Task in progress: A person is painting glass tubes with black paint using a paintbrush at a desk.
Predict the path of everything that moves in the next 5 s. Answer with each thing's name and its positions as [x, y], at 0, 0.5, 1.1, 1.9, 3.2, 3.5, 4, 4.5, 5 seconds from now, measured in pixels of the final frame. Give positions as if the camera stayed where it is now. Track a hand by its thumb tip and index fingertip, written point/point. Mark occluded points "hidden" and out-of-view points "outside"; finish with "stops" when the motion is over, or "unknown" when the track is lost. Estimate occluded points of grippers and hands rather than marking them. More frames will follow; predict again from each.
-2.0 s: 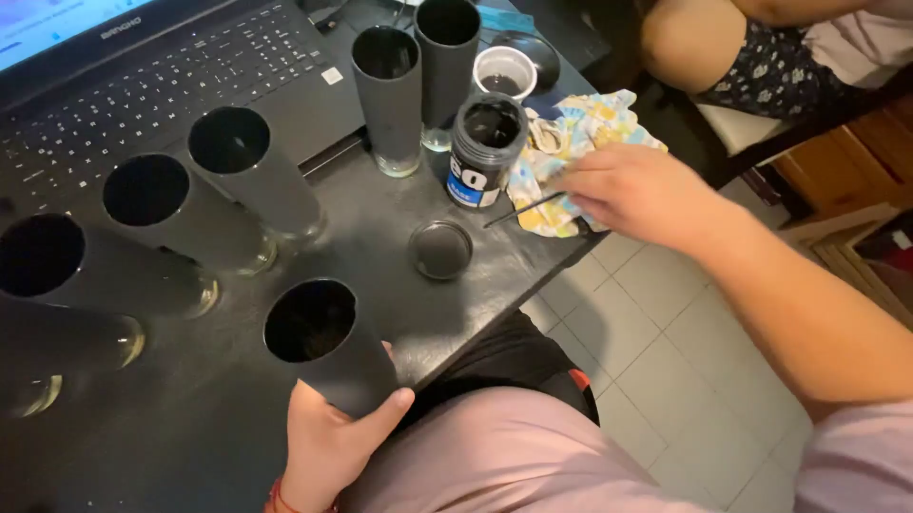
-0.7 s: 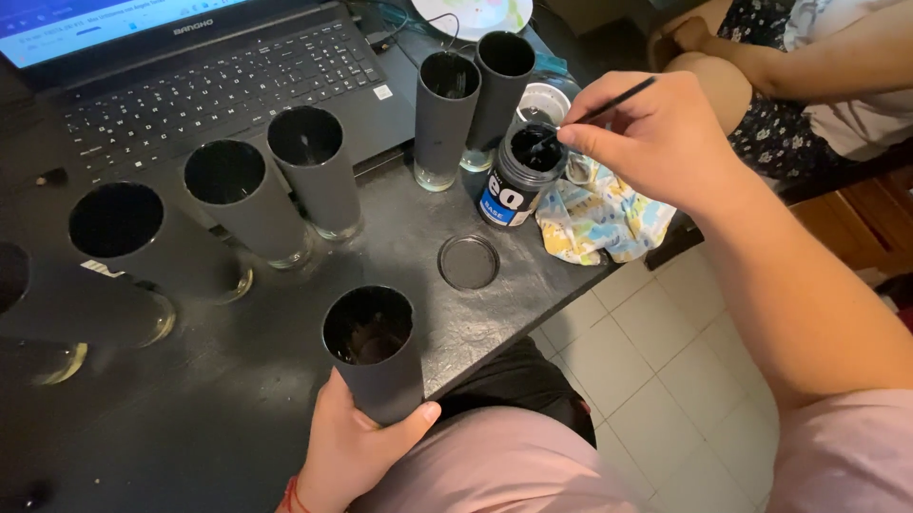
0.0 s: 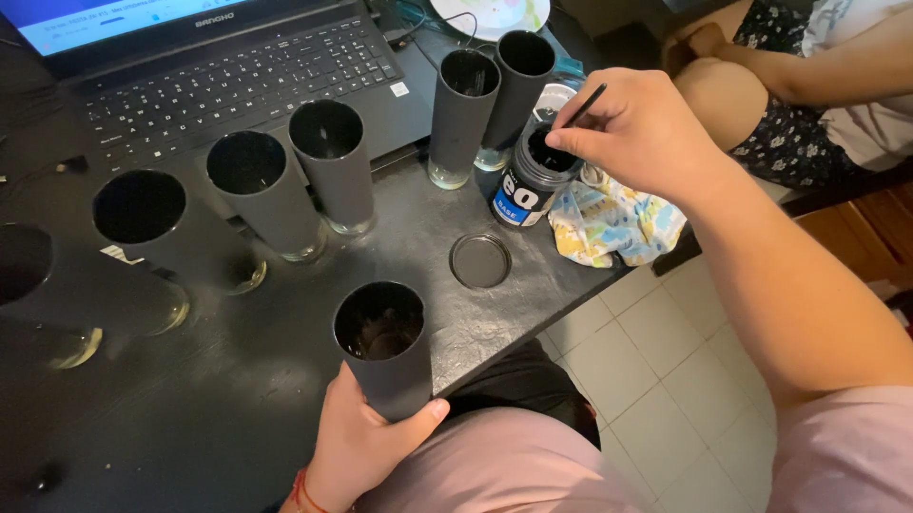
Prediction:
tall black-painted glass: [389, 359] [382, 351] [421, 380] [425, 476] [428, 483] outside [430, 512] [423, 498] outside
black-handled paintbrush: [568, 125] [656, 69] [764, 220] outside outside outside outside outside outside
left hand: [439, 402]/[408, 358] [437, 397]/[403, 361] [462, 496]/[460, 399] outside outside outside outside outside/[478, 480] outside/[491, 504]
right hand: [549, 134]/[569, 151] [673, 44]/[668, 59] [873, 186]/[838, 189] outside [633, 491]/[637, 507] outside outside [663, 491]/[662, 494] outside

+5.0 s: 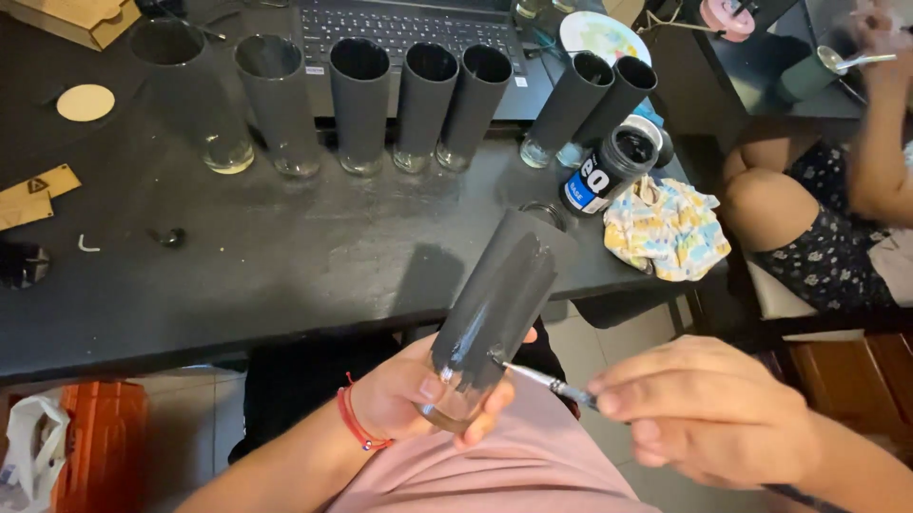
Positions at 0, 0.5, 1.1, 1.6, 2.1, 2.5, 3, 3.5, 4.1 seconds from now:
tall black-painted glass: [496, 319] [491, 331] [500, 329] [500, 327] [500, 333] [500, 330] [499, 324] [502, 324] [510, 337]
black-handled paintbrush: [682, 442] [744, 368] [627, 503] [710, 417] [709, 433] [648, 500] [683, 442] [661, 450] [753, 362]
left hand: [443, 394]/[527, 338] [418, 401]/[526, 355] [426, 404]/[529, 356] [438, 414]/[497, 395] [433, 419]/[496, 401] [428, 408]/[531, 356] [429, 403]/[529, 350] [436, 407]/[501, 386] [446, 418]/[502, 396]
right hand: [631, 438]/[612, 402] [716, 377]/[716, 349] outside/[579, 481] [723, 454]/[685, 420] [706, 463]/[715, 430] [649, 499]/[632, 471] [670, 472]/[674, 444] [644, 488]/[664, 458] [753, 388]/[763, 343]

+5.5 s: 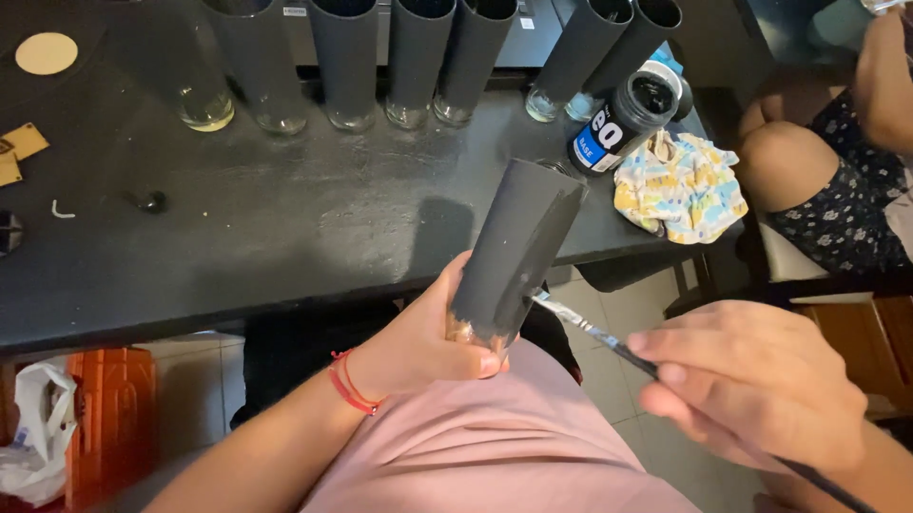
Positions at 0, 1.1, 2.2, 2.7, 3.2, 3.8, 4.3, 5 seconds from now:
tall black-painted glass: [514, 259] [472, 265] [462, 279] [461, 258] [492, 247] [493, 241] [495, 241] [500, 261]
black-handled paintbrush: [692, 395] [747, 61] [707, 69] [897, 103] [752, 304] [677, 372] [699, 367] [760, 361]
left hand: [496, 361]/[513, 272] [469, 355]/[472, 294] [449, 370]/[457, 277] [432, 320]/[461, 289] [442, 323]/[495, 309] [443, 322]/[507, 288] [456, 331]/[499, 332] [451, 351]/[503, 355]
right hand: [645, 393]/[668, 372] [716, 59]/[735, 74] [701, 49]/[711, 85] outside/[896, 99] [752, 324]/[772, 300] [633, 365]/[655, 354] [651, 343]/[665, 326] [696, 347]/[721, 319]

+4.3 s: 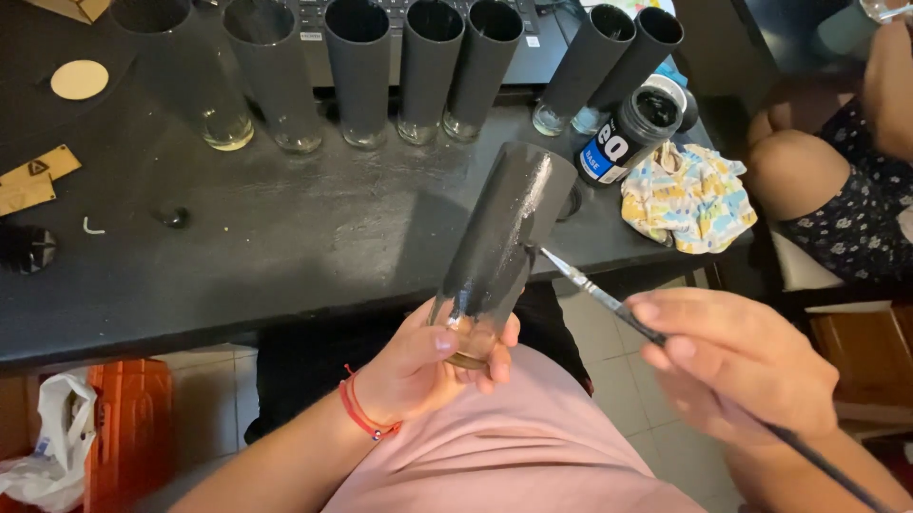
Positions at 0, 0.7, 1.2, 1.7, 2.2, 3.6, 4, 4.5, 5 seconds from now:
tall black-painted glass: [499, 254] [504, 272] [507, 285] [504, 288] [507, 287] [499, 269] [500, 271] [500, 285] [502, 290]
black-handled paintbrush: [699, 373] [757, 366] [803, 326] [853, 332] [775, 364] [675, 409] [676, 412] [784, 342] [844, 314]
left hand: [463, 340]/[506, 342] [459, 360]/[509, 364] [463, 370]/[510, 374] [461, 375]/[505, 373] [466, 383]/[509, 370] [452, 349]/[521, 316] [436, 339]/[524, 324] [430, 344]/[523, 335] [429, 342]/[521, 338]
right hand: [653, 350]/[665, 333] [695, 353]/[718, 326] [767, 305]/[763, 299] [824, 311]/[817, 313] [754, 376]/[778, 340] [646, 406]/[632, 360] [652, 419]/[633, 375] [748, 317]/[772, 325] [816, 288]/[803, 288]

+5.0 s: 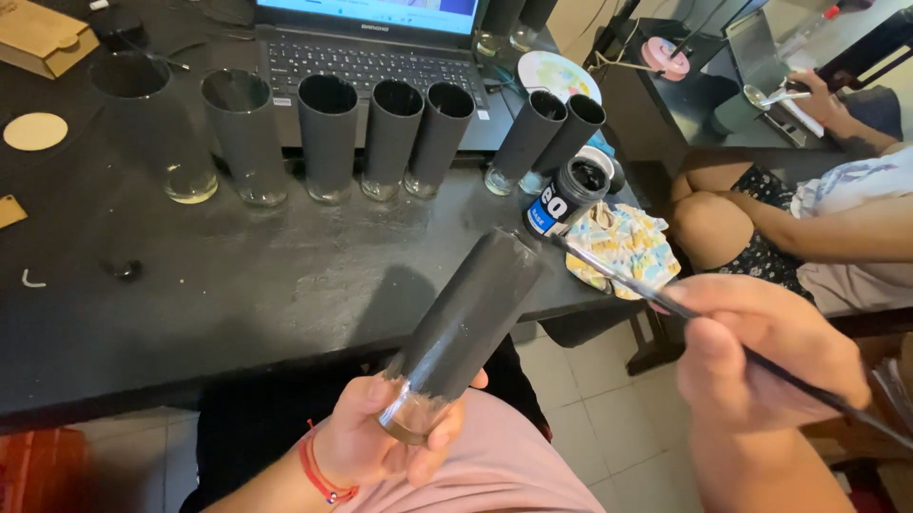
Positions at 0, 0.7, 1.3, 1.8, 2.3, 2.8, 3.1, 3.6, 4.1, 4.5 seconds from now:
tall black-painted glass: [462, 335] [465, 344] [465, 329] [458, 320] [460, 312] [459, 312] [459, 318] [452, 314] [454, 323] [455, 327]
black-handled paintbrush: [735, 345] [716, 359] [665, 410] [651, 418] [640, 418] [619, 437] [666, 380] [661, 387] [688, 370] [652, 333]
left hand: [394, 387]/[480, 381] [414, 408]/[488, 387] [414, 395]/[485, 380] [398, 381]/[481, 373] [401, 373]/[478, 376] [391, 369]/[475, 374] [388, 373]/[474, 389] [384, 363]/[470, 387] [380, 370]/[468, 393] [376, 369]/[466, 400]
right hand: [711, 324]/[706, 325] [682, 339]/[692, 327] [642, 404]/[672, 391] [635, 414]/[641, 399] [613, 395]/[607, 373] [591, 434]/[591, 412] [643, 369]/[670, 365] [627, 369]/[640, 358] [646, 342]/[647, 343] [639, 340]/[655, 323]

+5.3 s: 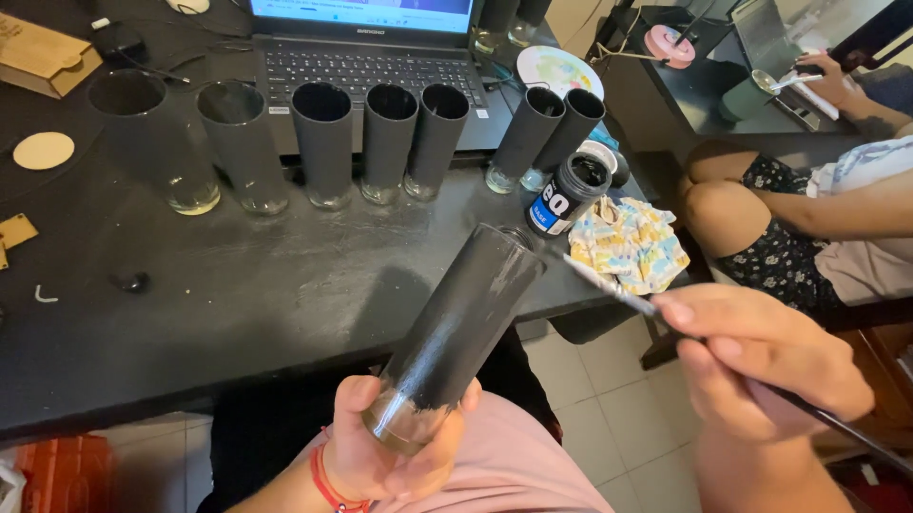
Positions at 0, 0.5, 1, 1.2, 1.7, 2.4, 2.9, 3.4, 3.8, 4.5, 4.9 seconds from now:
tall black-painted glass: [455, 338] [458, 344] [467, 350] [464, 349] [471, 363] [436, 317] [387, 319] [385, 328] [400, 336] [439, 335] [468, 321]
black-handled paintbrush: [728, 358] [714, 398] [721, 374] [729, 390] [733, 407] [783, 330] [661, 145] [611, 153] [605, 155] [767, 192] [694, 368]
left hand: [374, 384]/[466, 411] [382, 404]/[474, 420] [395, 410]/[481, 420] [391, 412]/[479, 420] [404, 424]/[488, 419] [435, 416]/[423, 355] [418, 416]/[418, 369] [418, 424]/[403, 353] [417, 430]/[413, 357] [437, 424]/[461, 398] [433, 413]/[489, 402]
right hand: [691, 345]/[719, 339] [684, 397]/[715, 379] [675, 362]/[704, 347] [721, 400]/[733, 385] [706, 417]/[723, 380] [798, 323]/[791, 328] [647, 141]/[658, 155] [586, 156]/[596, 171] [587, 154]/[604, 180] [788, 167]/[756, 189] [740, 401]/[713, 362]

